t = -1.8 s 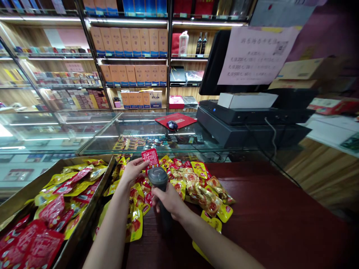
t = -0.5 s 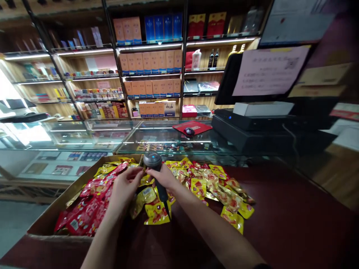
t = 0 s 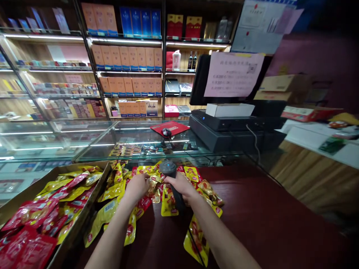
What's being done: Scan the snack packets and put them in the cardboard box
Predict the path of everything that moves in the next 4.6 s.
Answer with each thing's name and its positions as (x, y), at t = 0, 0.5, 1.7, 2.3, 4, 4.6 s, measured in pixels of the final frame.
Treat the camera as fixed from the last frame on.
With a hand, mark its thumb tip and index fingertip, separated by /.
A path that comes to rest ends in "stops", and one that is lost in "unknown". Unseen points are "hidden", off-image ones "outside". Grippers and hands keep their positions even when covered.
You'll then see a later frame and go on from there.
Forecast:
handheld barcode scanner: (172, 179) hidden (156, 191) (153, 195) (158, 178) (100, 178)
gold foil snack packet: (153, 184) (154, 187) (142, 168) (140, 169) (143, 177) (35, 204)
left hand: (149, 180)/(151, 181) (154, 188)/(155, 187) (145, 171)/(142, 169) (143, 170)/(137, 170) (142, 172)/(138, 172) (34, 182)/(30, 173)

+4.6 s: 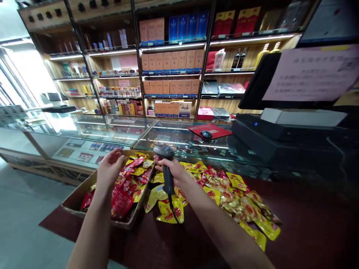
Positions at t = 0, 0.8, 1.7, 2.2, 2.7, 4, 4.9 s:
handheld barcode scanner: (166, 163) (241, 178) (236, 175) (220, 182) (220, 181) (219, 183) (218, 177)
gold foil snack packet: hidden (216, 181) (207, 180) (191, 164) (195, 170) (197, 168) (171, 160)
left hand: (129, 156)/(123, 150) (212, 175)/(209, 170) (216, 187)/(213, 179) (200, 170)/(197, 168) (205, 172)/(202, 169) (205, 174)/(203, 171) (178, 166)/(175, 163)
right hand: (160, 162)/(156, 157) (231, 176)/(229, 174) (233, 173)/(229, 171) (212, 182)/(211, 183) (213, 183)/(213, 186) (212, 184)/(213, 188) (211, 172)/(209, 170)

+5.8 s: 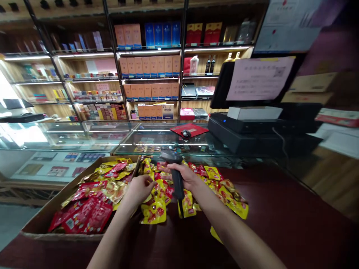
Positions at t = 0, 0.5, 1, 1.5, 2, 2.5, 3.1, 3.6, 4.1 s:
handheld barcode scanner: (175, 169) (192, 181) (199, 171) (187, 181) (185, 183) (185, 183) (188, 180) (182, 172) (129, 167)
yellow snack packet: hidden (175, 170) (178, 172) (171, 159) (170, 159) (170, 159) (170, 159) (149, 164) (95, 185)
left hand: (155, 182)/(152, 185) (179, 187)/(171, 183) (179, 173)/(176, 171) (173, 161)/(169, 160) (172, 160)/(169, 159) (172, 160)/(169, 159) (172, 160)/(170, 160) (152, 163)/(147, 161) (95, 166)/(91, 160)
right hand: (168, 167)/(167, 163) (186, 180)/(185, 178) (193, 171)/(190, 171) (180, 182)/(183, 185) (177, 186)/(181, 189) (177, 186)/(180, 191) (180, 182)/(181, 182) (175, 169)/(173, 170) (119, 167)/(120, 170)

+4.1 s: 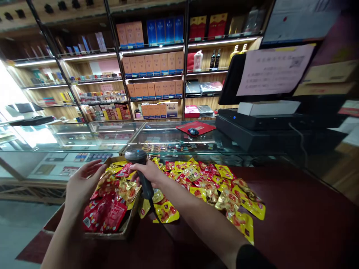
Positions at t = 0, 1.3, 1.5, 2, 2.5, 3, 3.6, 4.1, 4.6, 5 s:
handheld barcode scanner: (141, 167) (211, 173) (214, 169) (204, 179) (199, 185) (199, 185) (199, 185) (196, 167) (130, 160) (177, 165)
pale yellow snack packet: hidden (185, 175) (188, 173) (178, 170) (177, 164) (177, 165) (178, 164) (174, 172) (111, 183) (111, 183)
left hand: (108, 166)/(103, 161) (198, 184)/(197, 173) (195, 175)/(197, 169) (185, 162)/(181, 162) (182, 160)/(177, 157) (182, 161)/(176, 158) (183, 161)/(176, 158) (177, 161)/(173, 160) (106, 151)/(99, 148) (159, 155)/(154, 151)
right hand: (132, 167)/(132, 170) (204, 170)/(202, 171) (208, 167)/(204, 166) (198, 181)/(200, 184) (193, 190)/(195, 190) (193, 190)/(194, 188) (193, 189)/(195, 190) (189, 164)/(187, 163) (121, 158)/(121, 158) (169, 163)/(168, 163)

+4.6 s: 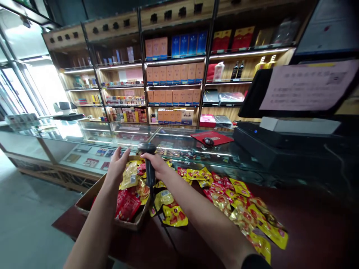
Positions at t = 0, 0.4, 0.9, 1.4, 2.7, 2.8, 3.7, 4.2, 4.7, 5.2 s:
handheld barcode scanner: (149, 159) (190, 171) (231, 188) (225, 186) (228, 181) (229, 181) (209, 194) (207, 196) (208, 195) (191, 174)
yellow snack packet: hidden hidden (212, 178) (205, 178) (206, 172) (205, 173) (191, 169) (191, 171) (191, 171) (171, 169)
left hand: (130, 149)/(123, 146) (175, 159)/(170, 155) (214, 173)/(207, 170) (209, 184)/(207, 182) (207, 176)/(206, 169) (208, 177)/(207, 171) (196, 172)/(194, 170) (197, 173)/(195, 172) (197, 172)/(194, 172) (179, 164)/(175, 158)
right hand: (142, 156)/(141, 157) (183, 168)/(182, 168) (223, 181)/(222, 181) (216, 180)/(216, 179) (222, 177)/(220, 177) (222, 177)/(220, 177) (202, 196)/(204, 198) (200, 199)/(201, 197) (200, 196)/(202, 198) (184, 166)/(183, 165)

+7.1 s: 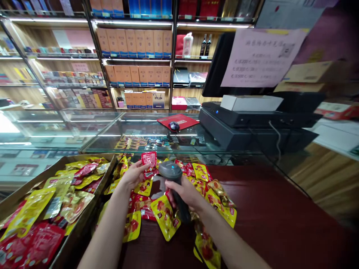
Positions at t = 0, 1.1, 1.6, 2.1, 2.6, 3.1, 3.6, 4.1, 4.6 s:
handheld barcode scanner: (174, 182) (159, 197) (160, 196) (161, 193) (136, 169) (50, 173) (173, 173) (175, 186) (179, 181)
red snack packet: (149, 162) (149, 163) (150, 162) (150, 162) (120, 158) (85, 172) (40, 191) stops
yellow snack packet with red print: (165, 217) (165, 217) (165, 217) (165, 217) (165, 217) (165, 217) (165, 217) (165, 217) (162, 182)
left hand: (152, 164)/(151, 161) (150, 164)/(150, 162) (151, 166)/(151, 161) (151, 165)/(151, 161) (118, 163)/(112, 154) (30, 170)/(18, 157) (152, 170)/(148, 161) (158, 201)/(158, 194) (160, 173)/(158, 175)
right hand: (166, 182)/(168, 188) (152, 207)/(155, 208) (153, 206)/(156, 207) (152, 202)/(154, 202) (123, 169)/(125, 165) (23, 176)/(30, 172) (162, 172)/(161, 169) (170, 194)/(167, 190) (173, 180)/(168, 180)

